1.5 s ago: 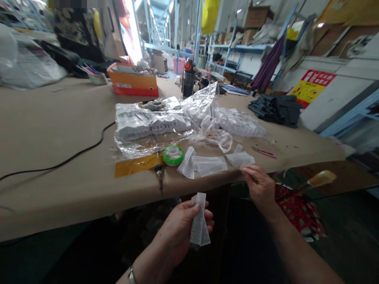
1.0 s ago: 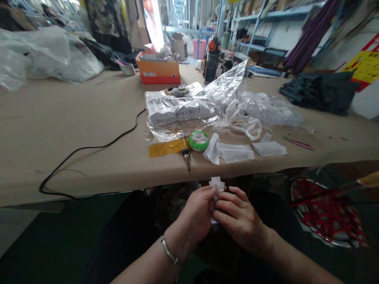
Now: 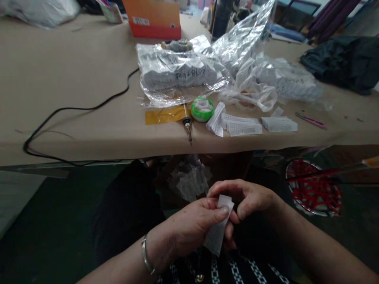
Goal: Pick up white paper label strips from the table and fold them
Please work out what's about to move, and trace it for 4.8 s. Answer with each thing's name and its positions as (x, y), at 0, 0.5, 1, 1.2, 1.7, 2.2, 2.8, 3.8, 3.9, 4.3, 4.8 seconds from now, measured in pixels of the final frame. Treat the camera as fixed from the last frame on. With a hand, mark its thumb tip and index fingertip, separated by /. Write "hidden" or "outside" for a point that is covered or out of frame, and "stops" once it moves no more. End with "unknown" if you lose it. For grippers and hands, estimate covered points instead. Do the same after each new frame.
white paper label strips: (219, 224) (218, 233) (212, 232) (211, 233) (208, 230) (201, 216) (191, 180) (189, 153) (189, 153) (188, 158) (182, 168)
left hand: (231, 210)/(238, 222) (232, 219)/(234, 233) (225, 215)/(227, 232) (224, 214)/(229, 229) (221, 210)/(224, 225) (211, 199)/(214, 218) (195, 179)/(199, 183) (187, 150)/(191, 155) (186, 150)/(190, 155) (186, 154)/(190, 159) (183, 165)/(187, 164)
right hand: (242, 223)/(214, 194) (238, 233)/(221, 219) (221, 222)/(212, 200) (221, 224)/(211, 204) (218, 217)/(209, 192) (208, 199)/(208, 197) (194, 175)/(198, 178) (193, 149)/(194, 152) (193, 149)/(194, 151) (194, 151)/(194, 150) (212, 115)/(212, 113)

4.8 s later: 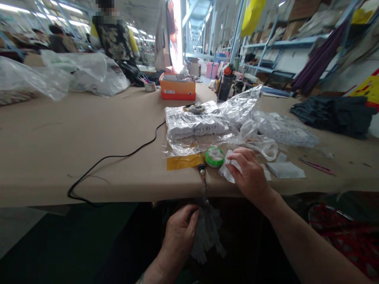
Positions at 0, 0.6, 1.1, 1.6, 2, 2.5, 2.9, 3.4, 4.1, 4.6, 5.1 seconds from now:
white paper label strip: (229, 166) (233, 181) (231, 212) (236, 216) (241, 223) (242, 222) (241, 225) (233, 224) (234, 233) (237, 268) outside
white paper label strip: hidden hidden (256, 173) (251, 193) (243, 221) hidden hidden hidden hidden hidden hidden
white paper label strip: hidden hidden hidden hidden hidden (293, 168) (292, 171) (239, 222) hidden hidden hidden
left hand: (200, 212)/(203, 211) (228, 206)/(230, 211) (233, 200)/(235, 200) (239, 203)/(243, 205) (248, 208)/(250, 211) (246, 207)/(247, 210) (244, 210)/(243, 212) (242, 213)/(240, 215) (241, 216)/(242, 221) (245, 250)/(252, 261) (254, 279)/outside
right hand: (227, 165)/(226, 162) (239, 193)/(233, 192) (251, 191)/(248, 179) (255, 201)/(251, 204) (245, 230)/(243, 238) (273, 198)/(272, 183) (292, 183)/(287, 180) (238, 239)/(232, 242) (246, 239)/(243, 229) (240, 243)/(244, 243) outside/(239, 271)

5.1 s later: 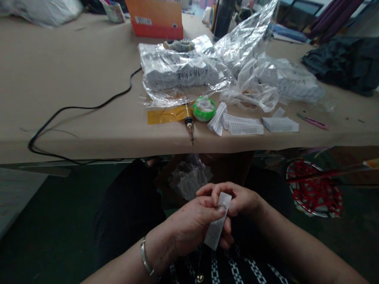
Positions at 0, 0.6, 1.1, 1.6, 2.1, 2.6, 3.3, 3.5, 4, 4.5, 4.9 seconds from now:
white paper label strip: (218, 221) (210, 223) (210, 229) (203, 212) (192, 169) (191, 156) (190, 149) (188, 160) (197, 164) hidden hidden
white paper label strip: hidden hidden hidden hidden hidden hidden hidden (214, 117) (220, 130) (215, 162) (216, 169)
white paper label strip: hidden hidden hidden hidden hidden hidden hidden hidden hidden (247, 125) (248, 133)
left hand: (230, 210)/(233, 218) (222, 209)/(224, 220) (223, 214)/(224, 227) (213, 201)/(214, 220) (193, 168)/(197, 169) (188, 152)/(192, 156) (188, 148)/(192, 152) (186, 157)/(191, 157) (203, 165)/(204, 168) (219, 152)/(220, 153) (221, 158)/(222, 159)
right hand: (232, 217)/(218, 206) (219, 209)/(211, 191) (218, 214)/(210, 197) (206, 196)/(210, 200) (195, 164)/(198, 168) (195, 151)/(196, 155) (195, 148)/(194, 152) (207, 151)/(205, 145) (225, 141)/(221, 141) (238, 148)/(235, 136) (247, 140)/(242, 140)

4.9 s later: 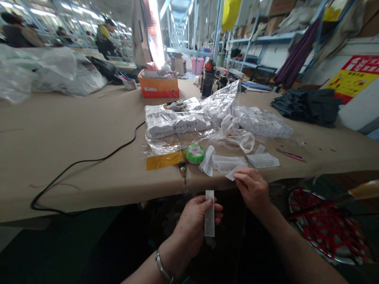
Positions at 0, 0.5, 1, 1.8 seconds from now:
white paper label strip: (210, 213) (214, 216) (212, 218) (215, 225)
white paper label strip: (235, 174) (216, 216) hidden hidden
white paper label strip: hidden (264, 161) (264, 161) (225, 203)
left hand: (215, 199)/(217, 200) (218, 201)/(221, 203) (218, 201)/(219, 203) (220, 208)/(222, 210)
right hand: (236, 180)/(231, 180) (219, 220)/(216, 226) (242, 190)/(241, 176) (234, 212)/(228, 211)

